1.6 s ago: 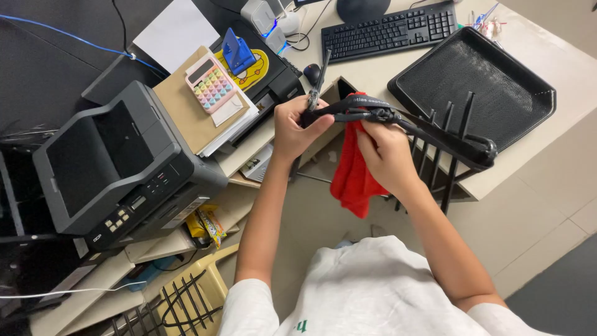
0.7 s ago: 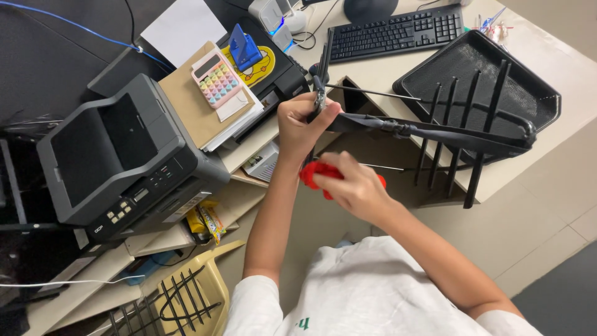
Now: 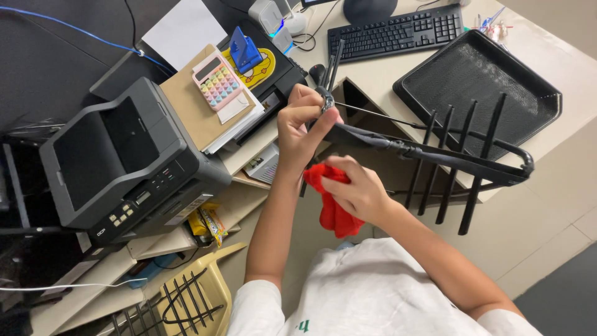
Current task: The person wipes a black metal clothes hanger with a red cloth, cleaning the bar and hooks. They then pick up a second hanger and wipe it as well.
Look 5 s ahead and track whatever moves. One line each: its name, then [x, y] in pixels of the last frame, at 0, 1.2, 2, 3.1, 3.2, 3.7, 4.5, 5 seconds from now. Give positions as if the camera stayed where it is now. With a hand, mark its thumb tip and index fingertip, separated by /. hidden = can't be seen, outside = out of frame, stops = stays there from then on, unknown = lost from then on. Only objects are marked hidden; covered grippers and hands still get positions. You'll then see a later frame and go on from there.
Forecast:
black metal hanger rack with strap: [415, 151] [427, 155] [432, 188] [441, 179] [444, 165] [423, 107] [426, 118] [425, 102]
red cloth: [334, 201] [359, 126] [359, 130] [357, 158] [357, 163] [331, 238] [340, 195] [354, 180]
left hand: [342, 114]/[337, 121] [327, 132]/[336, 144] [338, 150]/[343, 159] [348, 136]/[350, 146] [344, 125]/[348, 138] [300, 88]/[310, 101] [318, 93]/[318, 107] [314, 92]/[317, 106]
right hand: [335, 191]/[326, 183] [336, 140]/[332, 117] [364, 105]/[354, 90] [365, 129]/[355, 111] [361, 134]/[354, 118] [328, 214]/[311, 211] [336, 185]/[323, 182] [333, 191]/[323, 179]

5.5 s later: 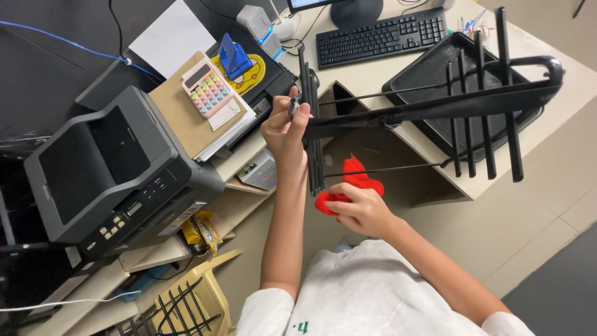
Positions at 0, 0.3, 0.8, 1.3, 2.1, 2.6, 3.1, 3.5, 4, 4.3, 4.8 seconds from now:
black metal hanger rack with strap: [412, 112] [413, 116] [402, 111] [412, 112] [425, 163] [419, 161] [428, 170] [423, 166] [408, 150] [400, 140] [381, 106]
red cloth: [353, 185] [343, 206] [343, 181] [357, 182] [356, 170] [350, 163] [342, 143] [345, 148] [338, 161] [334, 178] [340, 195]
left hand: [308, 104]/[311, 117] [314, 111]/[316, 121] [299, 115]/[304, 126] [300, 118]/[303, 122] [333, 146]/[333, 154] [327, 146]/[327, 154] [338, 149]/[337, 156] [338, 147]/[335, 156] [327, 141]/[326, 148] [306, 135]/[307, 144] [283, 114]/[289, 125]
right hand: [341, 214]/[326, 205] [329, 183]/[321, 163] [328, 183]/[321, 166] [332, 135]/[323, 125] [341, 119]/[332, 102] [354, 137]/[343, 123] [342, 121]/[330, 111] [340, 119]/[329, 115] [333, 130]/[322, 123] [324, 150]/[313, 149] [329, 197]/[316, 188]

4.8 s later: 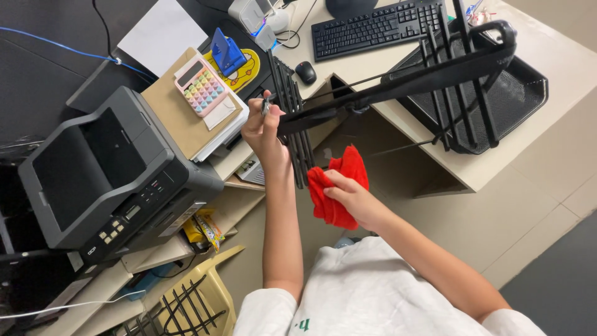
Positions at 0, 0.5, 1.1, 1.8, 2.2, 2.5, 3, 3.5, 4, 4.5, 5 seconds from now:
black metal hanger rack with strap: [378, 94] [393, 96] [410, 111] [412, 104] [406, 90] [389, 71] [407, 101] [416, 109] [425, 118] [398, 102] [406, 110]
red cloth: [338, 187] [362, 182] [353, 197] [350, 197] [337, 177] [369, 184] [360, 192] [365, 182] [339, 134] [336, 173] [333, 156]
left hand: [276, 106]/[284, 117] [288, 104]/[293, 115] [301, 102]/[306, 113] [298, 104]/[300, 116] [288, 108]/[292, 119] [275, 106]/[277, 113] [294, 126]/[293, 126] [297, 124]/[299, 127] [294, 127]/[298, 136] [290, 123]/[295, 129] [282, 127]/[288, 136]
right hand: [327, 189]/[314, 180] [337, 193]/[319, 188] [343, 182]/[327, 181] [346, 183]/[331, 175] [333, 182]/[321, 165] [335, 189]/[328, 177] [323, 135]/[325, 127] [319, 119]/[317, 105] [334, 112]/[322, 106] [326, 141]/[319, 137] [323, 129]/[311, 123]

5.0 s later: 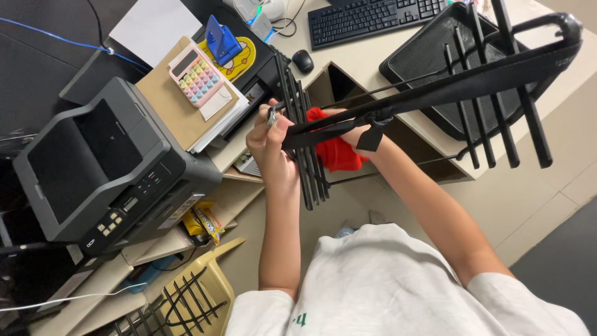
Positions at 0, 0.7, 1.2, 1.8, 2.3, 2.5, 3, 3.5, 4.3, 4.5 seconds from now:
black metal hanger rack with strap: [410, 101] [396, 65] [409, 64] [417, 59] [430, 71] [440, 91] [443, 79] [446, 92] [448, 114] [452, 108]
red cloth: [334, 149] [349, 173] [347, 157] [373, 169] [342, 162] [366, 164] [355, 156] [348, 128] [349, 119] [345, 123]
left hand: [282, 121]/[288, 130] [277, 89]/[278, 87] [281, 88]/[283, 85] [287, 85]/[287, 91] [287, 89]/[290, 95] [294, 103]/[300, 108] [289, 103]/[291, 99] [301, 109]/[307, 119] [317, 116]/[319, 126] [312, 115]/[315, 123]
right hand: [323, 123]/[311, 116] [342, 177]/[331, 167] [344, 147]/[328, 135] [358, 193]/[347, 174] [355, 170]/[336, 161] [347, 136]/[334, 131] [351, 125]/[343, 119] [346, 112]/[343, 99] [348, 97]/[339, 88] [343, 93]/[329, 83]

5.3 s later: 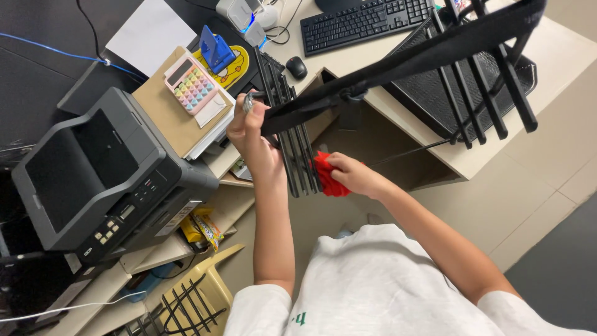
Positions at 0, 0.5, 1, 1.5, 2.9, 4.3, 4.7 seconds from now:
black metal hanger rack with strap: [387, 72] [410, 96] [423, 149] [420, 154] [381, 95] [368, 64] [383, 73]
red cloth: [329, 175] [337, 141] [320, 132] [311, 114] [341, 175] [358, 186] [335, 214]
left hand: [261, 109]/[264, 119] [249, 131]/[262, 132] [288, 149]/[296, 155] [296, 150]/[301, 157] [257, 131]/[267, 133] [238, 134]/[249, 133] [231, 134]/[247, 133]
right hand: [333, 173]/[321, 168] [340, 140]/[331, 133] [318, 133]/[303, 110] [318, 132]/[308, 115] [308, 198]/[303, 183] [326, 202]/[323, 190] [340, 220]/[328, 210]

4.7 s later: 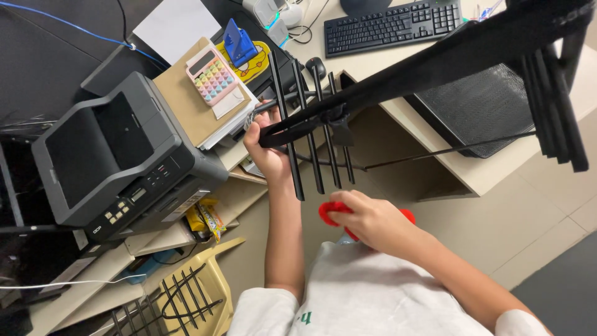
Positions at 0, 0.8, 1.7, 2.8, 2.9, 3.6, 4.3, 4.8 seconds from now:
black metal hanger rack with strap: [406, 79] [406, 81] [405, 72] [411, 69] [415, 73] [440, 119] [443, 146] [444, 165]
red cloth: [343, 214] [371, 197] [338, 201] [339, 180] [338, 182] [350, 176] [353, 161] [349, 166]
left hand: [250, 125]/[265, 125] [252, 122]/[263, 113] [263, 125]/[274, 124] [268, 123]/[276, 124] [269, 124]/[277, 123] [300, 145]/[304, 147] [308, 159]/[313, 161] [317, 163]/[321, 166]
right hand: [347, 221]/[336, 209] [375, 190]/[367, 167] [340, 203]/[342, 192] [347, 192]/[344, 180] [343, 188]/[340, 180] [340, 151]/[333, 137] [338, 127]/[331, 112] [346, 138]/[349, 120]

